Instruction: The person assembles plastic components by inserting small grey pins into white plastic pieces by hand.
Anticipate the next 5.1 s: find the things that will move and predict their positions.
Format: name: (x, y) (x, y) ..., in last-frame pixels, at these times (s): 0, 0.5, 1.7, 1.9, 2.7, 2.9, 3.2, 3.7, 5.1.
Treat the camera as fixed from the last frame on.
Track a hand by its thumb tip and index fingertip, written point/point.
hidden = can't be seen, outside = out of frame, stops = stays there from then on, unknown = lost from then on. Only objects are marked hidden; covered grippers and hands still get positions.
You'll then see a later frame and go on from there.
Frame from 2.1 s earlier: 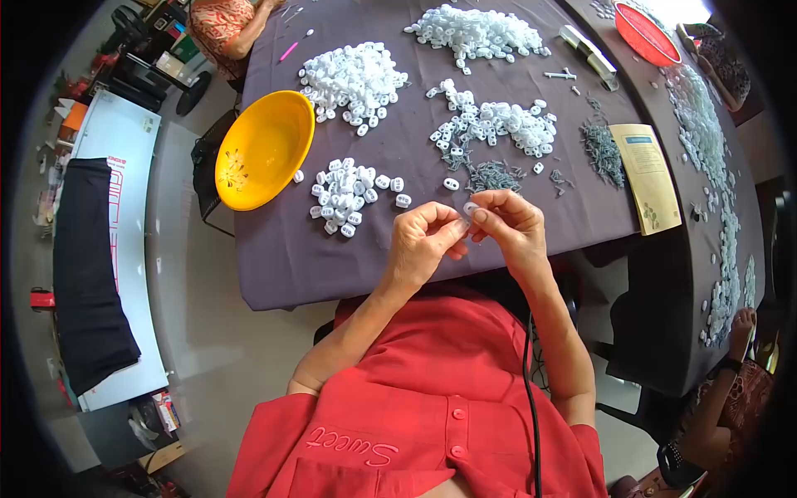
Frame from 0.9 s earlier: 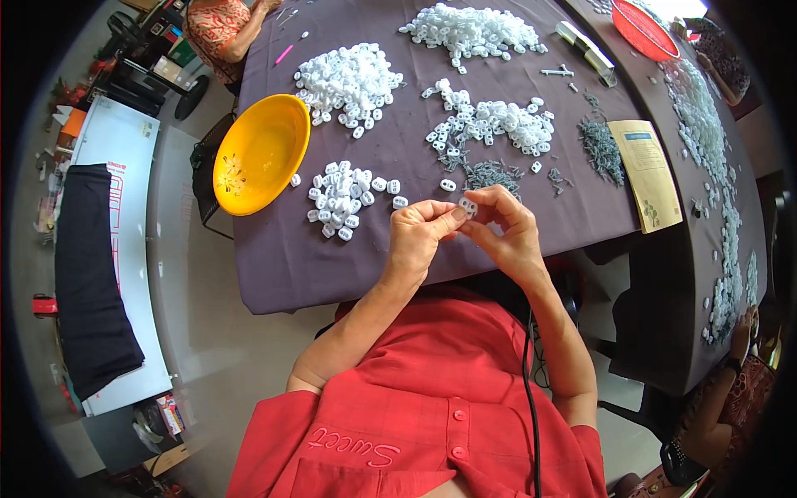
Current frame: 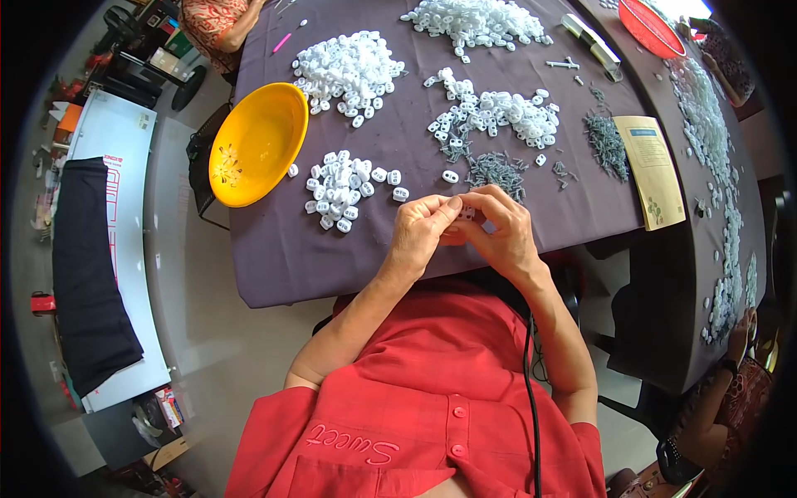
white oval plastic piece: (467, 213) (464, 214) (455, 216) (457, 215) (454, 211) (452, 211) (454, 216) (446, 211) (402, 194)
left hand: (456, 200)/(467, 209) (456, 202)/(460, 212) (444, 207)/(455, 215) (446, 207)/(457, 215) (444, 205)/(455, 211) (441, 206)/(451, 212) (444, 208)/(454, 218) (438, 205)/(446, 211) (394, 230)/(382, 242)

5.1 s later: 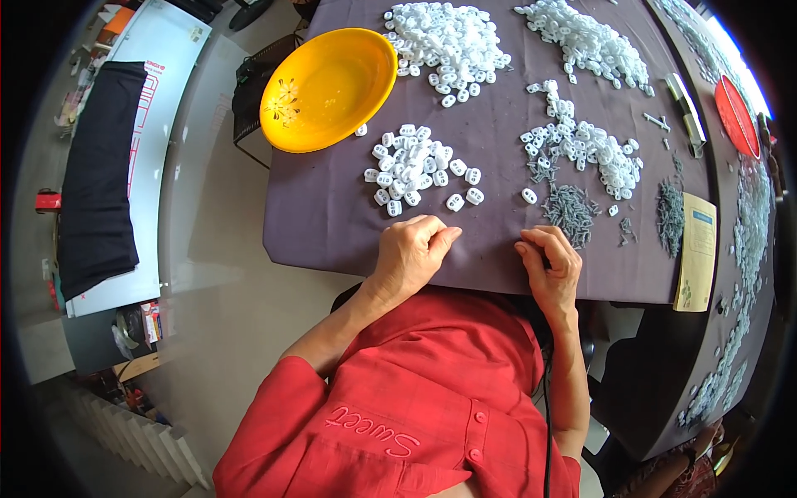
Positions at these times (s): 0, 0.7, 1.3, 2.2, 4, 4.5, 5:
white oval plastic piece: (474, 195) (474, 175) hidden hidden hidden hidden hidden
left hand: (455, 229)/(438, 237) (480, 214)/(486, 196) (497, 206)/(509, 193) (519, 204)/(517, 201) (524, 206)/(524, 200) (541, 166)/(534, 160) (548, 174)/(543, 172)
right hand: (524, 244)/(527, 236) (523, 249)/(526, 240) (525, 249)/(526, 239) (548, 187)/(552, 184) (560, 175)/(563, 173) (565, 185)/(568, 181) (577, 188)/(580, 181)

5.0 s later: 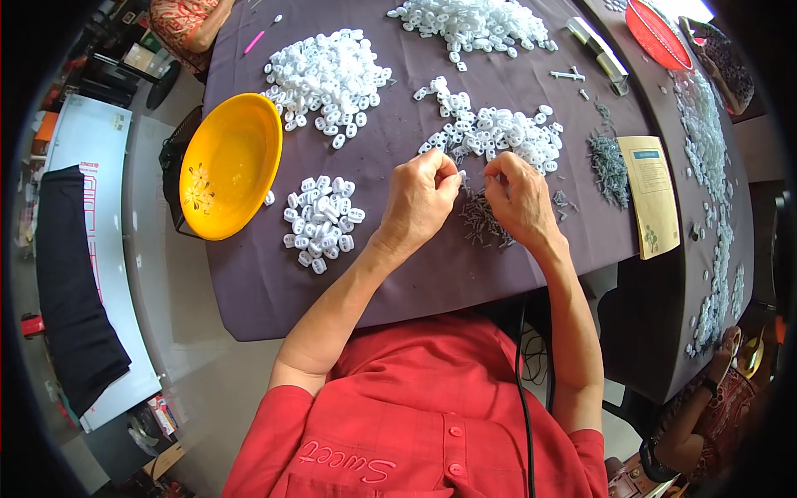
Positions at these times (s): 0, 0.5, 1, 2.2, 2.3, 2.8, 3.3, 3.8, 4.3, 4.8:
small white insert with grey pin: (462, 176) (467, 196) (473, 218) (469, 235) (468, 235) (465, 236) (463, 238) (448, 234) (455, 230) (459, 227)
left hand: (458, 178)/(451, 178) (462, 200)/(468, 197) (462, 218)/(469, 212) (463, 234)/(464, 238) (463, 234)/(464, 238) (460, 238)/(464, 237) (456, 234)/(459, 238) (444, 230)/(447, 232) (450, 225)/(452, 228) (453, 222)/(455, 225)
right hand: (494, 180)/(494, 172) (482, 205)/(480, 198) (480, 215)/(480, 210) (481, 235)/(476, 233) (481, 235)/(476, 233) (476, 238)/(473, 236) (477, 238)/(470, 228) (543, 152)/(544, 144) (525, 164)/(523, 153) (509, 167)/(513, 159)

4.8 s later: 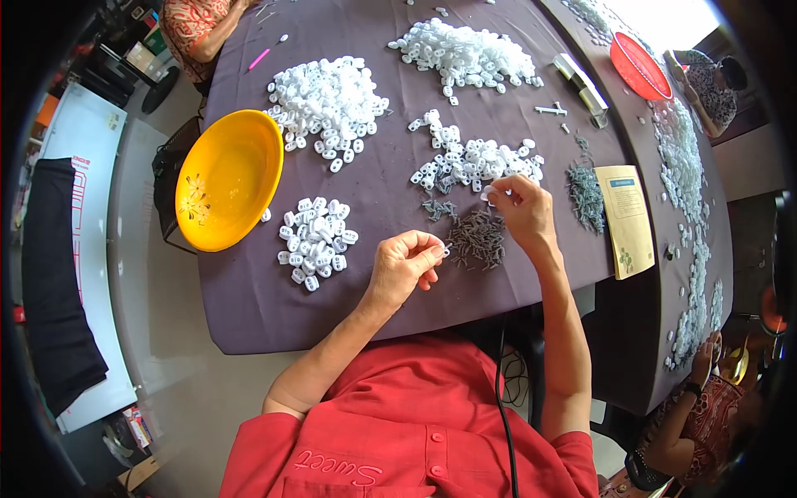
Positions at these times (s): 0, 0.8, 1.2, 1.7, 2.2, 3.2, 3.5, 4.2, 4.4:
white oval plastic piece: (488, 193) (472, 228) (477, 233) (467, 236) (463, 232) (464, 244) (462, 246) hidden hidden
small white insert with grey pin: (446, 250) (462, 240) (464, 248) hidden hidden hidden hidden hidden hidden
left hand: (440, 245)/(442, 248) (456, 232)/(457, 234) (460, 240)/(461, 242) (461, 237)/(462, 240) (454, 234)/(459, 234) (453, 232)/(462, 241) (452, 235)/(460, 241) (443, 247)/(452, 254) (435, 258)/(443, 266)
right hand: (493, 196)/(497, 188) (482, 231)/(477, 219) (483, 237)/(479, 225) (474, 239)/(471, 227) (462, 248)/(465, 226) (455, 249)/(458, 229) (457, 249)/(458, 235) (451, 259)/(453, 249) (442, 271)/(442, 258)

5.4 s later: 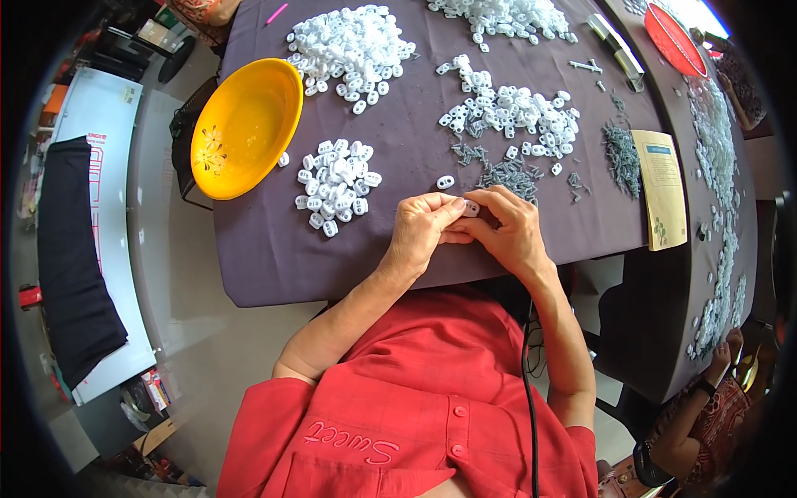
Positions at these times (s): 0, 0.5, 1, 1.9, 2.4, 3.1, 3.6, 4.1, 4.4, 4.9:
white oval plastic piece: (470, 208) (451, 203) (426, 188) (429, 186) (435, 188) (423, 185) (427, 188) (412, 179) (407, 180) hidden
left hand: (458, 198)/(469, 205) (442, 194)/(453, 200) (417, 181)/(425, 187) (420, 178)/(431, 187) (424, 181)/(436, 190) (411, 178)/(423, 182) (418, 182)/(427, 187) (404, 175)/(415, 178) (399, 174)/(409, 178) (413, 186)/(400, 196)
right hand: (469, 218)/(469, 197) (473, 220)/(472, 198) (474, 180)/(469, 174) (447, 199)/(440, 174) (441, 198)/(438, 181) (444, 203)/(447, 186) (438, 199)/(436, 182) (443, 203)/(446, 191) (456, 211)/(458, 204) (468, 166)/(464, 160)

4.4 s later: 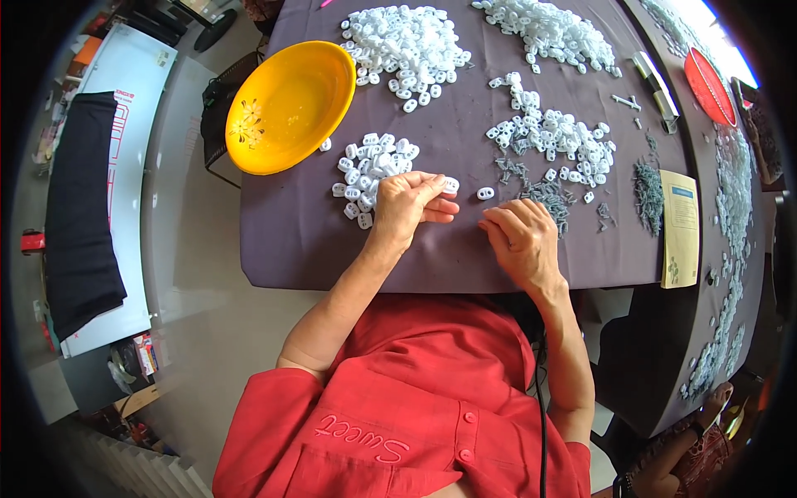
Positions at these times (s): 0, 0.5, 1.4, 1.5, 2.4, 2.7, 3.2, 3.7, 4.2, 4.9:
white two-hole plastic piece: (484, 193) (484, 193) hidden hidden (498, 214) (504, 222) (505, 223) hidden hidden hidden
small white plastic insert: hidden hidden hidden hidden hidden hidden hidden (538, 190) (524, 212) (522, 220)
left hand: (441, 177)/(450, 183) (454, 191)/(439, 199) (491, 199)/(487, 196) (491, 200)/(486, 197) (498, 215)/(498, 209) (501, 216)/(496, 212) (546, 173)/(541, 165) (537, 189)/(534, 188) (520, 210)/(519, 205) (517, 224)/(523, 218)
right hand: (491, 222)/(494, 216) (508, 181)/(505, 175) (524, 187)/(521, 181) (525, 186)/(522, 180) (523, 225)/(522, 221) (548, 224)/(548, 217) (574, 217)/(573, 213) (566, 219)/(568, 213) (528, 223)/(531, 214) (528, 227)/(530, 219)

